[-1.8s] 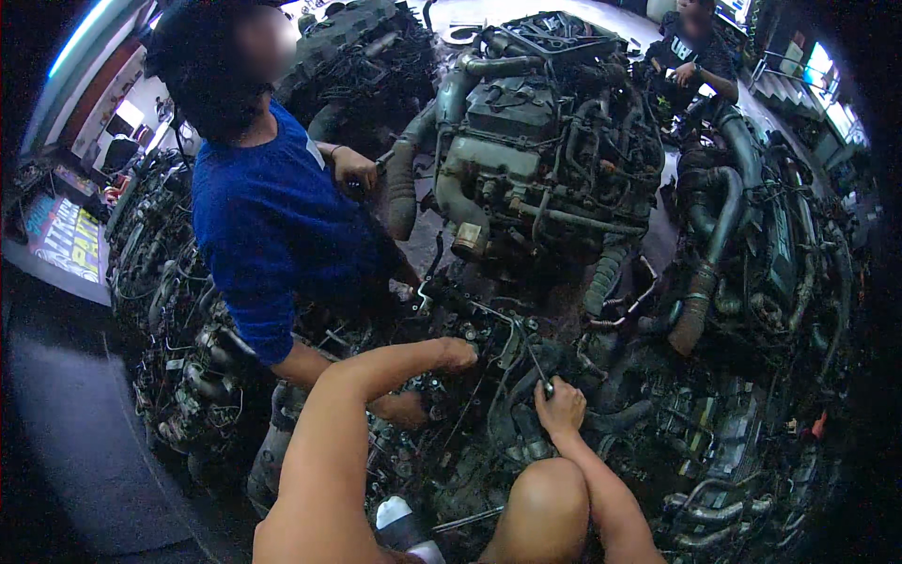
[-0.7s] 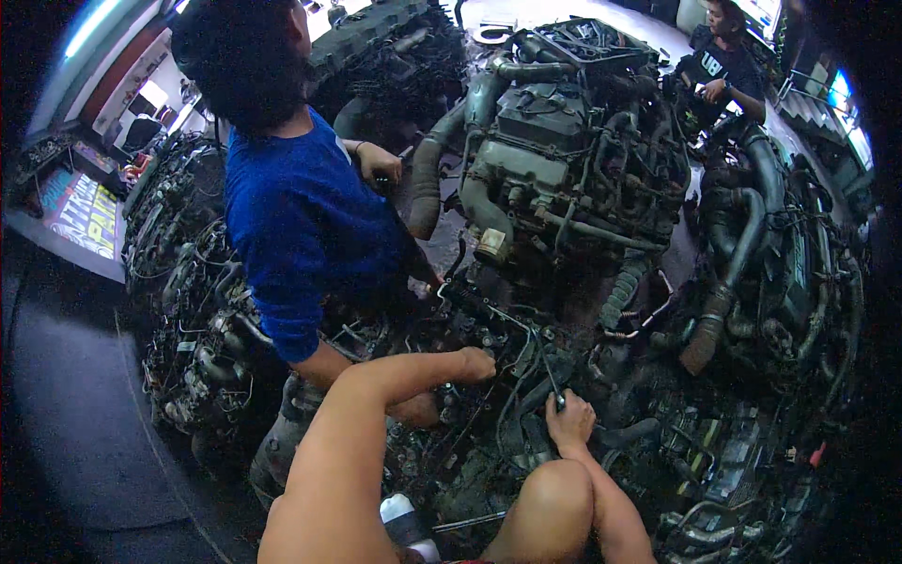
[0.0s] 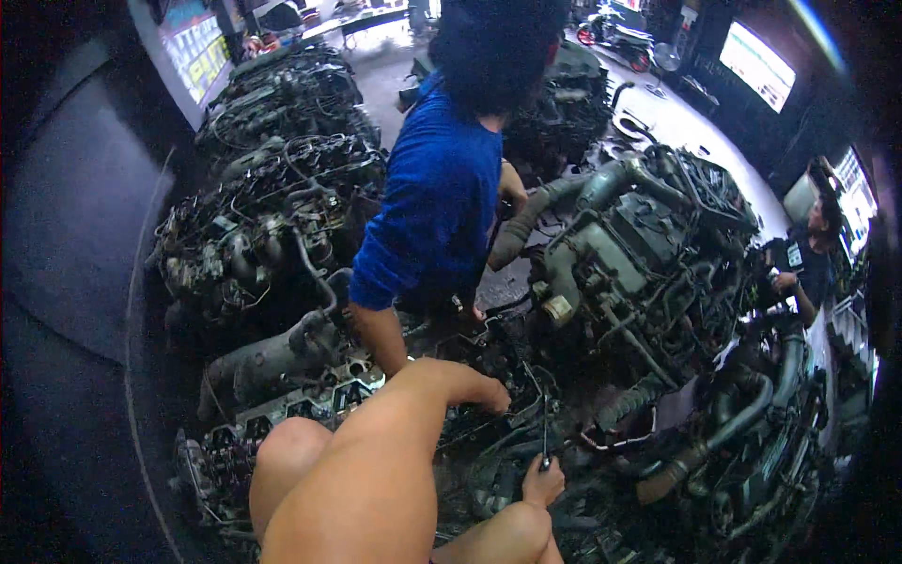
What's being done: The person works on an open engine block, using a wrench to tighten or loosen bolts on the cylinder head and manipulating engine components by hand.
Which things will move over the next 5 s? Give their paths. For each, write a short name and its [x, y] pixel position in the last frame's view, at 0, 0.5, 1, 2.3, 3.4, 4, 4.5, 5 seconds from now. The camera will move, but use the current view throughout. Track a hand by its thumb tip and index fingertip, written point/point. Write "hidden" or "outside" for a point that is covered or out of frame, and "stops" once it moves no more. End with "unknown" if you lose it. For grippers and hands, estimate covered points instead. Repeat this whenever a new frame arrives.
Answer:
left hand: [493, 413]/[492, 408] [506, 414]/[503, 408] [508, 406]/[508, 406] [496, 409]/[499, 401] [499, 392]/[489, 371] [482, 412]/[476, 399] [491, 425]/[487, 414] [434, 457]/[426, 449]
right hand: [540, 454]/[546, 463] [547, 453]/[556, 457] [554, 451]/[565, 458] [552, 452]/[558, 462] [548, 448]/[552, 460] [545, 447]/[549, 457] [542, 445]/[547, 455] [546, 444]/[556, 449]

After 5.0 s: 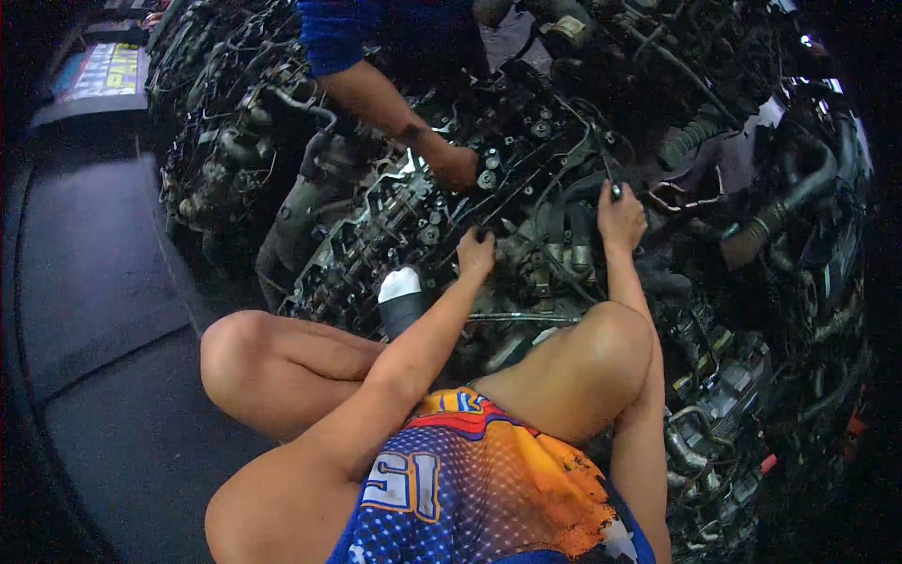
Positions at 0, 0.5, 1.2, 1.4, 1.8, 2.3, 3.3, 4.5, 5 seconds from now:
left hand: [488, 231]/[478, 227] [453, 200]/[442, 192] [463, 193]/[444, 190] [479, 195]/[457, 194] [463, 201]/[466, 195] [464, 197]/[463, 192] [462, 197]/[461, 195] [468, 205]/[467, 201] [459, 201]/[462, 197]
right hand: [605, 182]/[619, 189] [604, 180]/[617, 190] [600, 178]/[613, 189] [615, 186]/[626, 198] [604, 181]/[618, 188] [604, 181]/[615, 191] [603, 181]/[615, 189] [598, 189]/[606, 203] [600, 186]/[610, 199]

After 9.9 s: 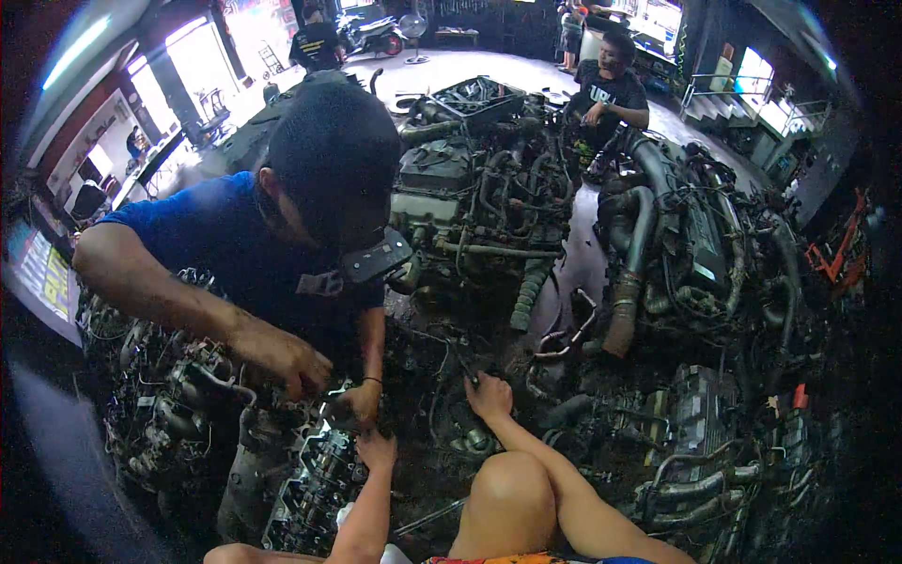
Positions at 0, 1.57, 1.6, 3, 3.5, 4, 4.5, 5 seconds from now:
long metal wrench: [465, 362] [487, 346] [489, 347] [484, 355] stops
left hand: [391, 435]/[373, 427] [327, 494]/[316, 484] [331, 491]/[321, 481] [372, 480]/[375, 476] [370, 482]/[369, 481] [368, 484]/[366, 482] [358, 482]/[364, 480] [363, 485]/[357, 479]
right hand: [466, 380]/[479, 379] [501, 360]/[504, 353] [501, 362]/[505, 354] [489, 367]/[503, 358] stops

